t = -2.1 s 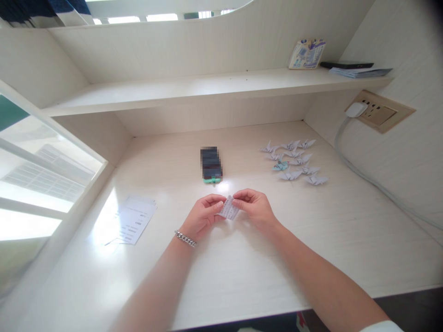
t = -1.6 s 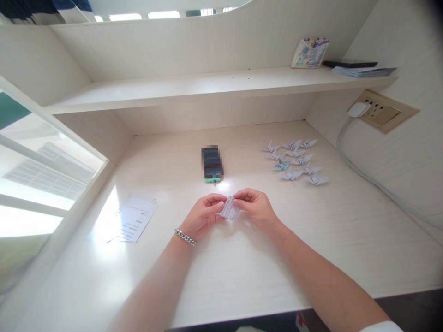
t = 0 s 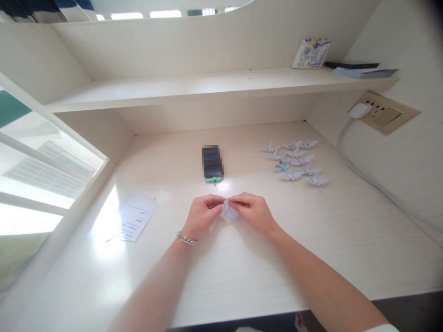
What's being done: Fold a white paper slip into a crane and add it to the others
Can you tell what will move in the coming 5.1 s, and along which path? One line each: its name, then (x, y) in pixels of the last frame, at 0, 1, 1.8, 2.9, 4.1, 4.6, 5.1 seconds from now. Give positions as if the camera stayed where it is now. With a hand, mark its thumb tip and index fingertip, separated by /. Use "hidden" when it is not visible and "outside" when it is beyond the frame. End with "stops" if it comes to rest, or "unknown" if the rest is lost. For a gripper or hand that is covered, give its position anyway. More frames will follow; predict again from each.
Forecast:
small folded white paper slip: (228, 210) (229, 211) (227, 205) (228, 202) (224, 200) (226, 195) (229, 194)
left hand: (226, 206)/(228, 203) (226, 204)/(228, 204) (223, 198)/(222, 198) (222, 196)/(220, 196) (219, 194)/(217, 195) (226, 202)/(226, 199) (221, 204)/(219, 202)
right hand: (233, 205)/(227, 202) (233, 204)/(227, 202) (233, 199)/(235, 194) (222, 208)/(224, 214) (225, 206)/(225, 214) (228, 201)/(230, 208) (233, 199)/(238, 207)

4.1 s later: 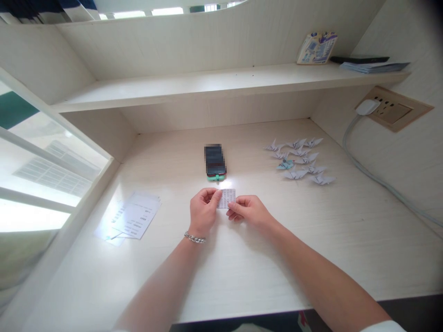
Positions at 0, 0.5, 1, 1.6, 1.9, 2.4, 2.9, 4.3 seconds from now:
left hand: (222, 193)/(221, 194) (230, 201)/(229, 197) (224, 202)/(222, 200) (230, 203)/(230, 206) (231, 202)/(230, 204) (233, 205)/(232, 206) (233, 204)/(231, 205) (227, 198)/(227, 201)
right hand: (229, 205)/(229, 213) (231, 200)/(233, 206) (237, 197)/(241, 205) (232, 204)/(236, 211) (233, 206)/(235, 212) (238, 197)/(238, 200) (236, 198)/(238, 205) (238, 195)/(236, 200)

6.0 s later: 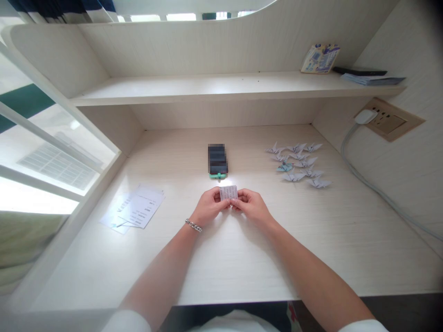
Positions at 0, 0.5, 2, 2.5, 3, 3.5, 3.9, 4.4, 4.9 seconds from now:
small folded white paper slip: (228, 194) (230, 185) (231, 200) (230, 202) (231, 202) (231, 201) (231, 203) (228, 201) (227, 200)
right hand: (232, 200)/(232, 198) (232, 193)/(233, 192) (235, 195)/(237, 199) (235, 195)/(236, 197) (236, 193)/(237, 196) (233, 198)/(233, 199) (233, 199)/(232, 198) (242, 181)/(238, 182) (225, 155)/(224, 156)

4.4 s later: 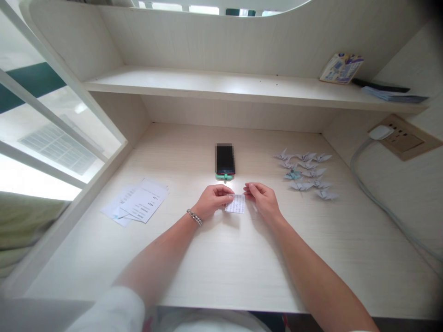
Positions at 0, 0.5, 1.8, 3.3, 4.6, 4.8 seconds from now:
right hand: (251, 185)/(246, 186) (234, 156)/(232, 156) (242, 203)/(240, 203) (241, 206)/(239, 204) stops

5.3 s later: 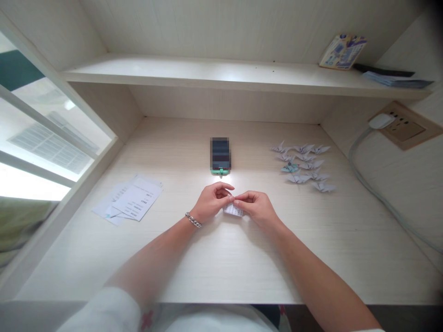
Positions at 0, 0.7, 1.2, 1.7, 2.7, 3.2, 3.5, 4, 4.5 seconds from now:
left hand: (235, 200)/(234, 191) (235, 199)/(230, 191) (234, 196)/(229, 188) (232, 195)/(226, 186) (234, 193)/(232, 196) (236, 197)/(235, 201) (235, 195)/(232, 198) (232, 191)/(230, 194) (231, 206)/(234, 210)
right hand: (236, 203)/(235, 201) (234, 203)/(235, 208) (235, 202)/(237, 208) (236, 200)/(238, 205) (237, 199)/(238, 205) (238, 202)/(234, 204) (240, 204)/(239, 206) (239, 198)/(238, 201) (240, 206)/(239, 209)

